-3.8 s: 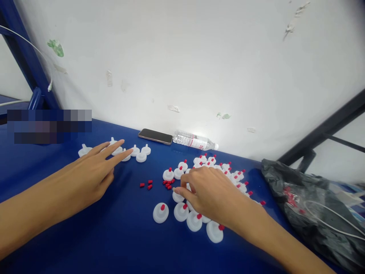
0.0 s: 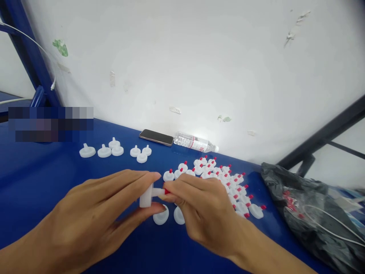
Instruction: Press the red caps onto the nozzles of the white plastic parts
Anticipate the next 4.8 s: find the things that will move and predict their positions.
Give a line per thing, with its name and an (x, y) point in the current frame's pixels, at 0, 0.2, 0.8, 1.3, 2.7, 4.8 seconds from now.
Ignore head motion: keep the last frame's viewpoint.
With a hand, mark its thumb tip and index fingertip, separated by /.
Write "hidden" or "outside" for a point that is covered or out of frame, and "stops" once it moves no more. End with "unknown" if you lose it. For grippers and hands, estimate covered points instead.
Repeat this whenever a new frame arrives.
white plastic nozzle part: (147, 196) (159, 176) (192, 190) hidden hidden hidden
white plastic nozzle part: (142, 158) (142, 158) (142, 158) (141, 157) hidden (164, 167)
small red cap: (167, 190) (170, 176) hidden hidden hidden hidden
right hand: (175, 190)/(162, 206) (174, 173)/(171, 184) (186, 182)/(188, 186) (177, 176)/(175, 177) (172, 178)/(172, 178) (168, 168)/(172, 182)

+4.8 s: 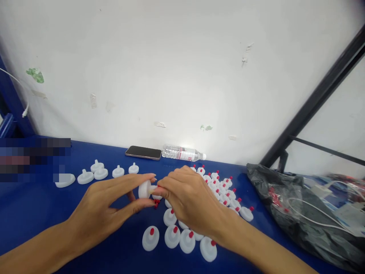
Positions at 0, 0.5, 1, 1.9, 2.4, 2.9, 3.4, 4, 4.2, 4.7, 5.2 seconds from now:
white plastic nozzle part: (145, 190) (152, 218) (159, 226) stops
white plastic nozzle part: (133, 168) (133, 168) (135, 178) (138, 181) (141, 184) (140, 190) (141, 193) (136, 187) stops
small red cap: hidden (157, 209) (159, 213) (162, 219) stops
small red cap: hidden hidden hidden (165, 189) (153, 181) (156, 186) (155, 190) (143, 184) (142, 180) stops
right hand: (153, 188)/(160, 201) (151, 216)/(158, 217) (148, 224)/(162, 226) (157, 194)/(155, 199) (150, 180)/(148, 182) (159, 181)/(155, 200) (158, 185)/(158, 210) (159, 200)/(157, 205) (158, 200)/(158, 210) (159, 203)/(156, 207) (167, 195)/(163, 208)

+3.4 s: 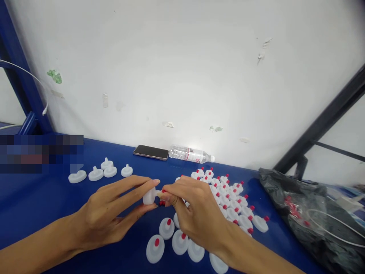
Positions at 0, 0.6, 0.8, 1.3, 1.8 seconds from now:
white plastic nozzle part: (149, 196) (143, 187) stops
small red cap: (164, 193) (150, 183) (149, 179) stops
left hand: (144, 199)/(158, 183) (152, 189)/(146, 182) (151, 191)/(147, 181) (121, 165)/(114, 164) (122, 176)/(116, 171)
right hand: (166, 187)/(165, 213) (166, 201)/(164, 207) (165, 201)/(165, 211) (165, 204)/(162, 208) (173, 197)/(170, 210)

